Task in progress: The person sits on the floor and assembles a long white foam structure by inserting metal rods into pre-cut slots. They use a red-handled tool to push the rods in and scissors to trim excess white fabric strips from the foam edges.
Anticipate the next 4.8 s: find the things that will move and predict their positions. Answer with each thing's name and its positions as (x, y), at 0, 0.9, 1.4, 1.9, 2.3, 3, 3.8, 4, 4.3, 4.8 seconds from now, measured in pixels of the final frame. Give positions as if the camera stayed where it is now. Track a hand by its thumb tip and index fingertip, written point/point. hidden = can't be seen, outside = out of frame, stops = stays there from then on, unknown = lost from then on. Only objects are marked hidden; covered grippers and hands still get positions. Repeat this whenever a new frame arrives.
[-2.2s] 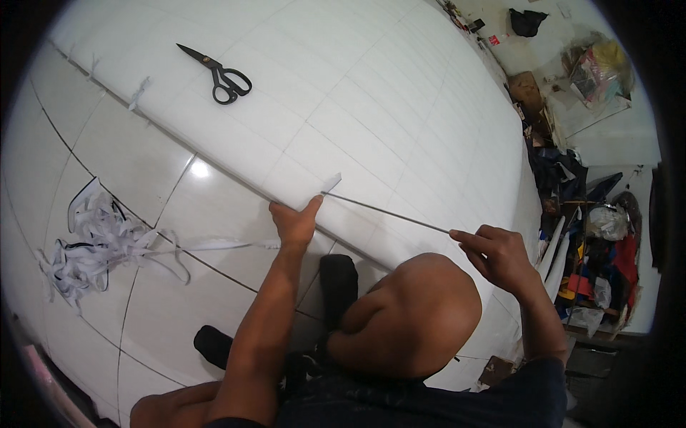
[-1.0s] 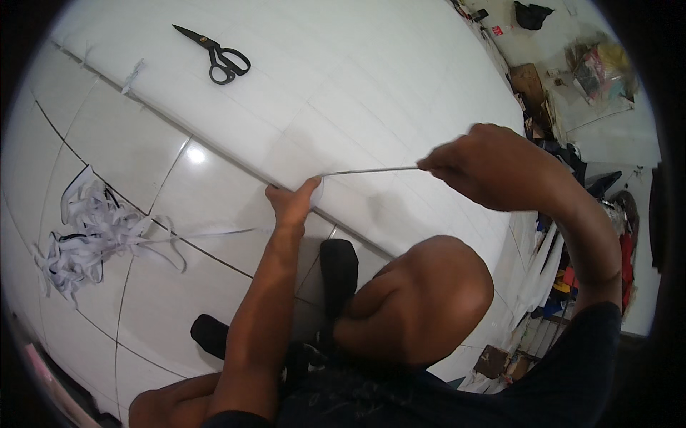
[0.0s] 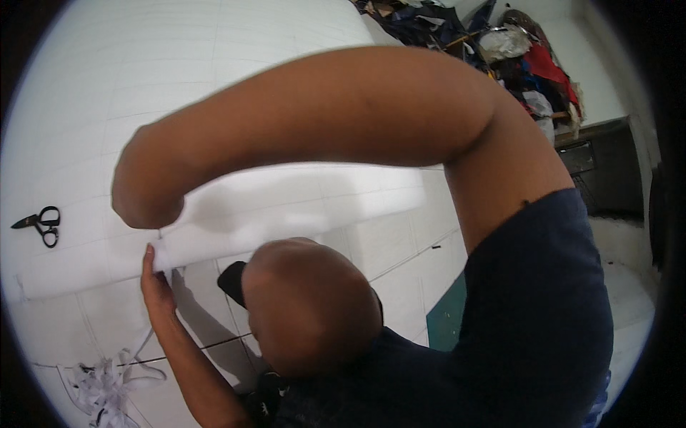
red-handled long screwdriver: (160, 232) (133, 236) (156, 165) (171, 134) (169, 136) (169, 145) stops
white fabric strip: (161, 257) (167, 260) (181, 277) (190, 265) (184, 278) (177, 292) (170, 282) (166, 276) (147, 280) (144, 278)
left hand: (151, 246)/(160, 241) (151, 254)/(136, 249) (155, 266)/(156, 248) (175, 254)/(176, 254) (183, 299)/(181, 304) (169, 301)/(167, 302) (169, 283)/(166, 273) (172, 277)/(164, 274) (157, 280)/(143, 279) (147, 284)/(145, 286)
right hand: (163, 199)/(170, 196) (167, 188)/(172, 175) unknown

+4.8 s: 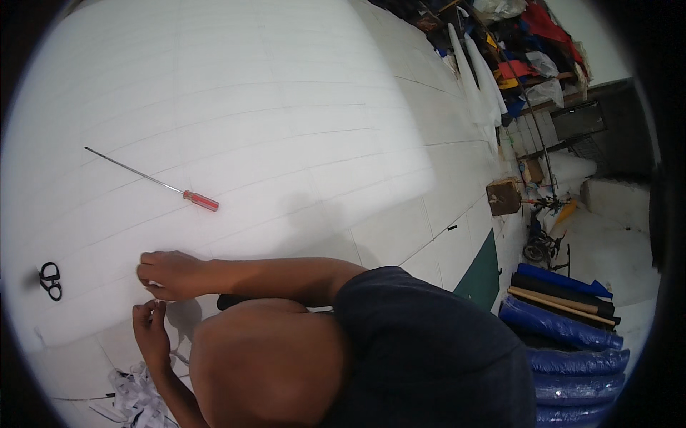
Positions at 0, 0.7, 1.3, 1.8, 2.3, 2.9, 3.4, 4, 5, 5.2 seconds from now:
white fabric strip: (153, 301) (161, 283) (164, 293) (173, 294) (167, 295) (171, 286) (171, 286) (163, 293) stops
left hand: (158, 304)/(157, 306) (163, 292)/(163, 293) (154, 303)/(159, 306) (174, 296)/(172, 292) (160, 307)/(155, 299) (164, 300)/(162, 302) (162, 292)/(167, 289) stops
right hand: (155, 301)/(152, 288) (175, 290)/(170, 287) (191, 288)/(186, 288) (156, 286)/(152, 282) (184, 293)/(178, 285) (179, 275)/(177, 268) (190, 298)/(187, 292) (171, 283)/(158, 285) (170, 284)/(161, 280) (172, 280)/(163, 278)

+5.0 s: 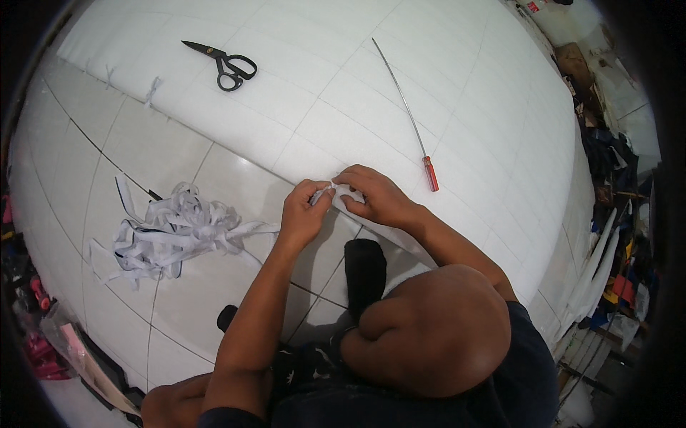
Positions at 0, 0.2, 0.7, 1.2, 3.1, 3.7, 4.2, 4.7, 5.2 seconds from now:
black tailor scissors: (222, 59) (222, 59) (222, 59) (222, 59) (308, 198) (547, 242) (509, 300) (452, 301) (463, 337)
tangled bundle of white fabric strips: (171, 230) (171, 230) (171, 230) (171, 230) (171, 230) (175, 269) (180, 299) (166, 291) (166, 291)
white fabric strip: (333, 189) (332, 189) (324, 199) (317, 209) (312, 242) (367, 248) (400, 315) (408, 297) (410, 301)
left hand: (331, 190)/(331, 189) (329, 191)/(329, 190) (309, 202)/(300, 207) (310, 216)/(303, 218) (307, 253)/(305, 245) unknown
right hand: (343, 194)/(340, 183) (345, 193)/(342, 184) (350, 195)/(350, 189) (265, 110)/(271, 97) (331, 244)/(336, 220) (514, 252)/(529, 231) (483, 306)/(496, 287) (449, 313)/(455, 306) (455, 351)/(461, 342)

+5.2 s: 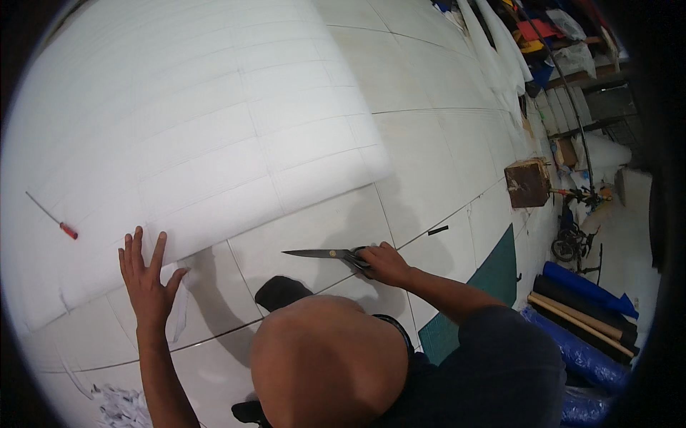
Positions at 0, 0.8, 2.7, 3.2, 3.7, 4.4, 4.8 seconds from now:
large white foam sheet: (177, 118) (201, 129) (137, 134) (128, 120) (114, 127) (174, 134) (174, 134)
left hand: (175, 271)/(160, 235) (165, 244)/(164, 215) (128, 208)/(103, 192) (124, 171)/(94, 165) (126, 183)/(95, 172) (131, 185)/(101, 172) (121, 175)/(94, 162)
right hand: (364, 269)/(359, 256) (357, 117)/(355, 114) (225, 91)/(235, 63) (213, 70)/(226, 45) (163, 33)/(182, 16) (230, 11)/(247, 2) (301, 175)/(306, 140)

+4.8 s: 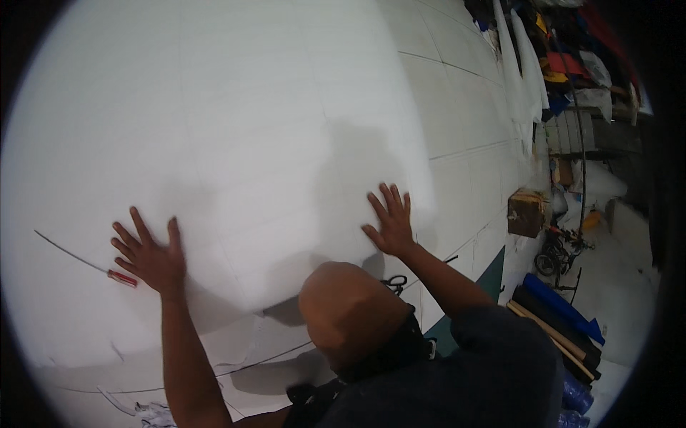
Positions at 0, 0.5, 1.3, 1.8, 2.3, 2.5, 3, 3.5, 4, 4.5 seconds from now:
large white foam sheet: (204, 150) (204, 150) (195, 199) (204, 209) (212, 206) (261, 206) (283, 183) (270, 175) (258, 194) (256, 195)
left hand: (169, 219)/(131, 207) (125, 215)/(106, 200) (273, 268)/(252, 276) (258, 263)/(254, 274) (256, 256)/(253, 272) (287, 278)/(245, 294) (298, 258)/(288, 241) (306, 261)/(293, 242) (305, 265)/(289, 241) (310, 268)/(292, 247)
right hand: (363, 227)/(370, 195) (348, 208)/(356, 175) (348, 206)/(359, 172) (354, 236)/(362, 201) (349, 249)/(346, 232) (352, 245)/(349, 226) (419, 218)/(426, 212) (414, 204)/(410, 205) (407, 202)/(402, 203) (408, 206)/(404, 205)

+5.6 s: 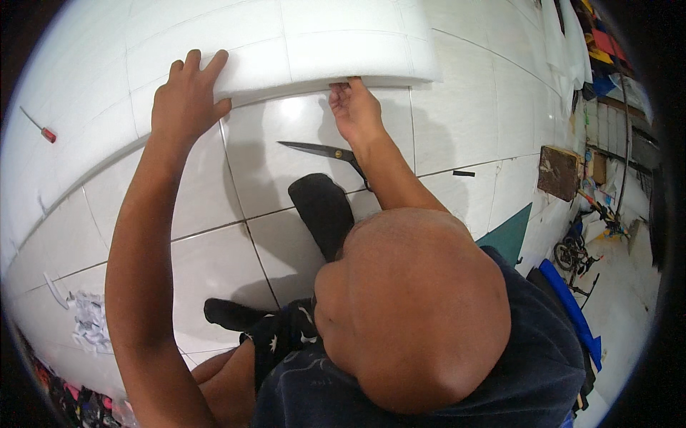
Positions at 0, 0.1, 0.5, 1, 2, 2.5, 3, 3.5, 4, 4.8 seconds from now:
white fabric strip: (149, 208) (149, 208) (149, 208) (149, 208) (149, 208) (149, 208) (149, 208) (149, 208) (176, 178) (228, 78)
large white foam sheet: (188, 32) (185, 35) (186, 41) (142, 31) stops
left hand: (216, 104)/(216, 55) (217, 104)/(216, 54) (220, 109)/(218, 57) (246, 108)/(221, 58) (204, 64)/(170, 33) (170, 63)/(148, 45) (151, 138)/(141, 110) (154, 135)/(142, 107) (191, 190)/(181, 187) (229, 84)/(226, 103)
right hand: (349, 70)/(340, 75) (345, 69)/(338, 73) (340, 74)/(334, 75) (305, 130)/(323, 107) (239, 9)/outside (314, 30)/outside (316, 28)/outside (275, 69)/(278, 35) (273, 68)/(276, 33) (269, 70)/(272, 37)

